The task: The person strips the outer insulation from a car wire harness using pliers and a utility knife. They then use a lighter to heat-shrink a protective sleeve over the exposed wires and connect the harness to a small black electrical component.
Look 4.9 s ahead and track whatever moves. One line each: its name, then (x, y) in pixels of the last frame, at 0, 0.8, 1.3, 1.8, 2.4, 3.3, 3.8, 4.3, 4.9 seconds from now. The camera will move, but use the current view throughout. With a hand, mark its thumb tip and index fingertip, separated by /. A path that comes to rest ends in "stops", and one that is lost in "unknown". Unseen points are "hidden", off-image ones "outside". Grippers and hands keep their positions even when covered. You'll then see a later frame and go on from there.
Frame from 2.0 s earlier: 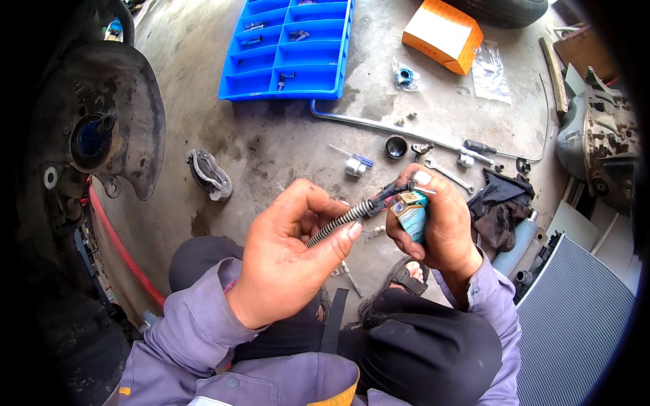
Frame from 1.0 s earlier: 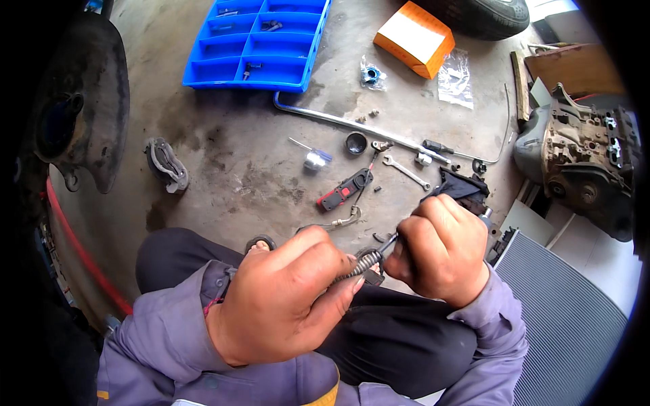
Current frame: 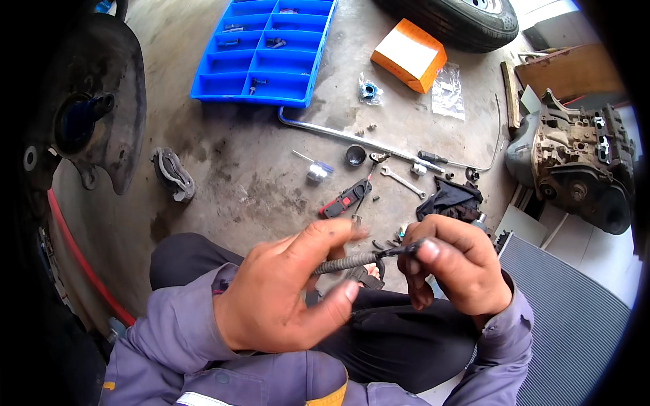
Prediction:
wire harness with ribbed sleeve: (361, 260) (373, 261) (367, 254) (367, 261) (373, 254) (357, 312) (372, 252) (376, 239) (379, 208)
left hand: (354, 278)/(356, 240) (365, 255)/(360, 244) (356, 251)/(364, 233) (359, 257)/(350, 246) (347, 266)/(363, 241) (343, 322)/(344, 313) (354, 250)/(389, 257) (363, 240)/(373, 240) (362, 209)/(367, 202)
right hand: (422, 244)/(409, 267) (375, 289)/(393, 285) (360, 276)/(375, 267) (366, 281)/(383, 274) (403, 262)/(398, 223) (456, 205)/(462, 203) (427, 265)/(424, 229) (393, 245)/(395, 235) (397, 225)/(400, 216)

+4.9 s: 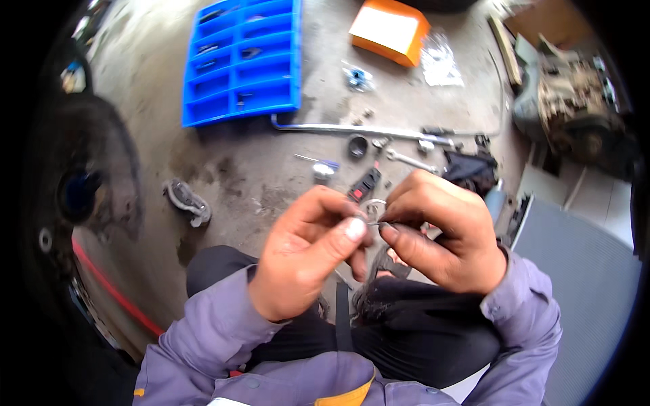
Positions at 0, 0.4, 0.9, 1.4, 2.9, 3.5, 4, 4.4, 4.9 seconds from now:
wire harness with ribbed sleeve: (370, 217) (386, 246) (410, 257) (421, 261) (449, 279) (438, 296) (442, 299) (448, 302) (447, 307)
black electrical connector with cable: hidden (448, 298) (441, 303) (475, 317) (457, 290) (455, 297) (461, 309) (462, 314) (461, 318)
left hand: (351, 223)/(356, 213) (386, 249)/(381, 248) (419, 252)/(414, 252) (432, 256)/(429, 256) (460, 292)/(456, 287) (446, 307)/(439, 305) (451, 311)/(449, 310) (458, 313)/(454, 312) (460, 316)/(455, 316)
right hand: (391, 231)/(393, 222) (453, 296)/(455, 289) (431, 302)/(427, 307) (464, 320)/(457, 320) (443, 305)/(441, 305) (465, 309)/(462, 302) (470, 307)/(460, 307) (466, 320)/(467, 307) (464, 325)/(470, 311)

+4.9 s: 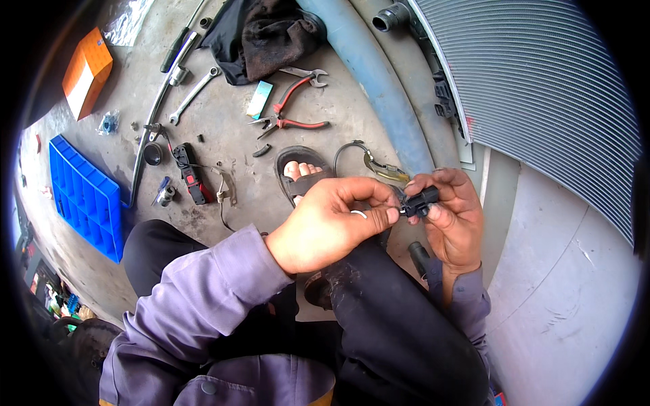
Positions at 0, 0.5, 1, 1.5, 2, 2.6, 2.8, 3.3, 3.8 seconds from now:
wire harness with ribbed sleeve: (357, 213) (355, 212) (344, 248) (339, 235) (337, 234) (339, 233) (334, 235) (328, 238) (324, 239)
black electrical connector with cable: (419, 201) (411, 197) (399, 233) (381, 249) (380, 250) (377, 242) (371, 238) (360, 222) (346, 204)
left hand: (398, 211)/(398, 209) (394, 212)/(397, 213) (367, 237)/(368, 231) (366, 237)/(382, 230) (364, 237)/(378, 228) (363, 232)/(379, 221) (356, 231)/(375, 218) (344, 241)/(356, 220) (340, 233)/(341, 206)
right hand: (435, 208)/(433, 172) (424, 199)/(411, 171) (379, 248)/(398, 212) (361, 257)/(372, 225) (358, 256)/(370, 227) (354, 253)/(367, 220) (346, 250)/(355, 215) (337, 239)/(346, 203) (326, 217)/(348, 188)

